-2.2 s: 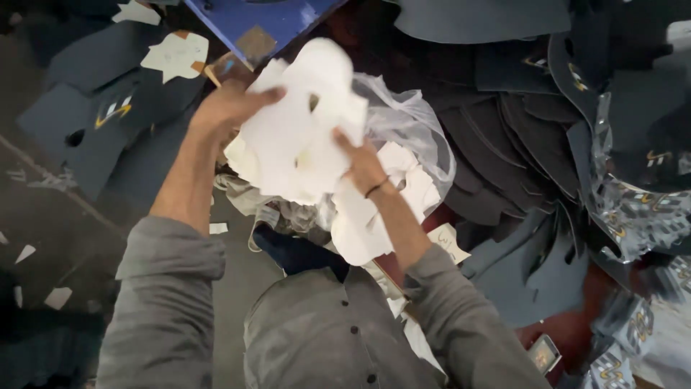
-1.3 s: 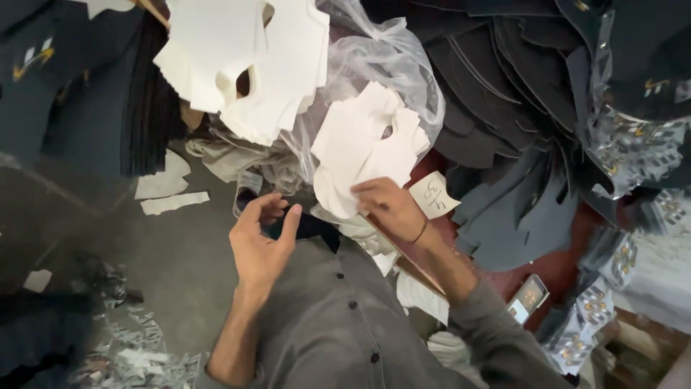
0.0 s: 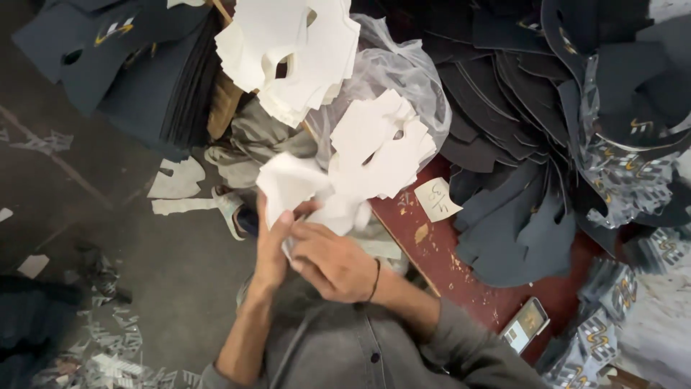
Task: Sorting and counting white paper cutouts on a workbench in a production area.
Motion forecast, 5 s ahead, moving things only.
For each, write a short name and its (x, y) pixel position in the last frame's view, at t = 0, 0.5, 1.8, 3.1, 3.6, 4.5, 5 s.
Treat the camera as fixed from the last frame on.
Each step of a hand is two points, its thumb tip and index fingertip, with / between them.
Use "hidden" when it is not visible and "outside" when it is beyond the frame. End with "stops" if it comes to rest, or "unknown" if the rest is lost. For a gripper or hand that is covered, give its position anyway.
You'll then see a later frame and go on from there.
smaller stack of white cutouts: (292, 194) (254, 213) (216, 232) (229, 222) (270, 208) (279, 213) (289, 220)
left hand: (270, 215)/(283, 192) (249, 231)/(250, 178) (224, 248)/(206, 193) (227, 230)/(201, 184) (265, 230)/(234, 189) (270, 235)/(244, 192) (288, 238)/(259, 186)
right hand: (316, 250)/(313, 232) (409, 180)/(413, 164) (444, 179)/(438, 169) (386, 192)/(379, 178) (325, 210)/(327, 190) (344, 208)/(347, 201) (358, 225)/(353, 210)

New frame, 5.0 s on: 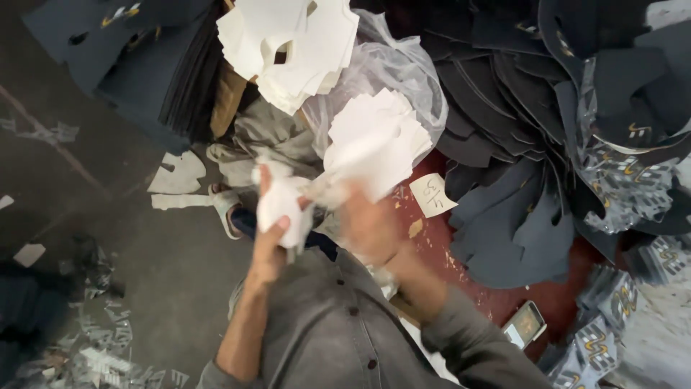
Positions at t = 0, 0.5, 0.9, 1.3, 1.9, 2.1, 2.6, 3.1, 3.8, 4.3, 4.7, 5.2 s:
smaller stack of white cutouts: (283, 207) (235, 212) (248, 199) (281, 193) (251, 203) (293, 192) (245, 207) (303, 200) (257, 204) (241, 215) (270, 204) (266, 198)
left hand: (279, 217)/(253, 168) (251, 223)/(221, 172) (238, 226)/(222, 174) (282, 212)/(263, 165) (249, 226)/(228, 167) (287, 211)/(267, 170) (251, 226)/(221, 176) (291, 221)/(272, 175) (249, 218)/(227, 179) (245, 220)/(212, 178) (251, 207)/(240, 170) (250, 215)/(229, 177)
right hand: (349, 208)/(345, 192) (403, 165)/(413, 155) (346, 191)/(342, 171) (327, 209)/(337, 186) (401, 158)/(393, 149) (333, 211)/(326, 206) (374, 182)/(371, 176) (343, 221)/(340, 206) (395, 180)/(401, 165) (347, 177)/(347, 157) (398, 162)/(393, 161) (333, 200)/(333, 183)

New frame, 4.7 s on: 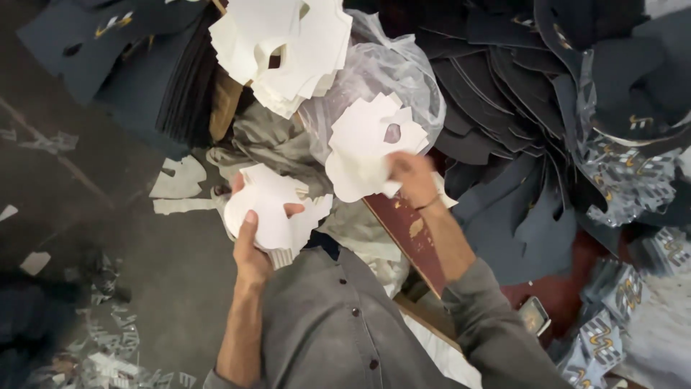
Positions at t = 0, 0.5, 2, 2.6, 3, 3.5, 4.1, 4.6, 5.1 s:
smaller stack of white cutouts: (270, 211) (266, 204) (237, 204) (258, 210) (300, 210) (311, 151) (300, 9) outside outside
handwritten paper label: (443, 192) (443, 192) (443, 192) (443, 192) (443, 192) (443, 192) (443, 192) (451, 178) (332, 56)
left hand: (251, 214)/(240, 177) (251, 222)/(229, 184) (227, 223)/(209, 183) (259, 215)/(242, 173) (308, 268)/(320, 195) (281, 166)/(273, 97) outside (325, 29)/(327, 7) outside
right hand: (398, 163)/(393, 162) (334, 204)/(333, 187) (385, 165)/(387, 150) (401, 168)/(396, 146) (328, 208)/(313, 157) (350, 125)/(349, 94) (369, 83)/(390, 81) (441, 193)/(461, 180) (328, 77)/(316, 42)

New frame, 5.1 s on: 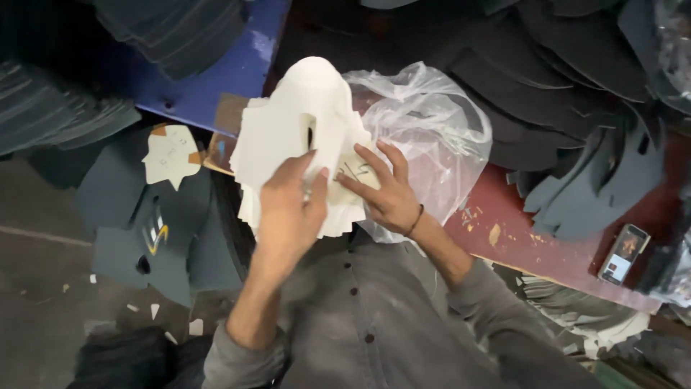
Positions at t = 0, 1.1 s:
left hand: (325, 172)/(316, 152) (283, 206)/(274, 189)
right hand: (366, 191)/(340, 177) (344, 103)/(336, 98)

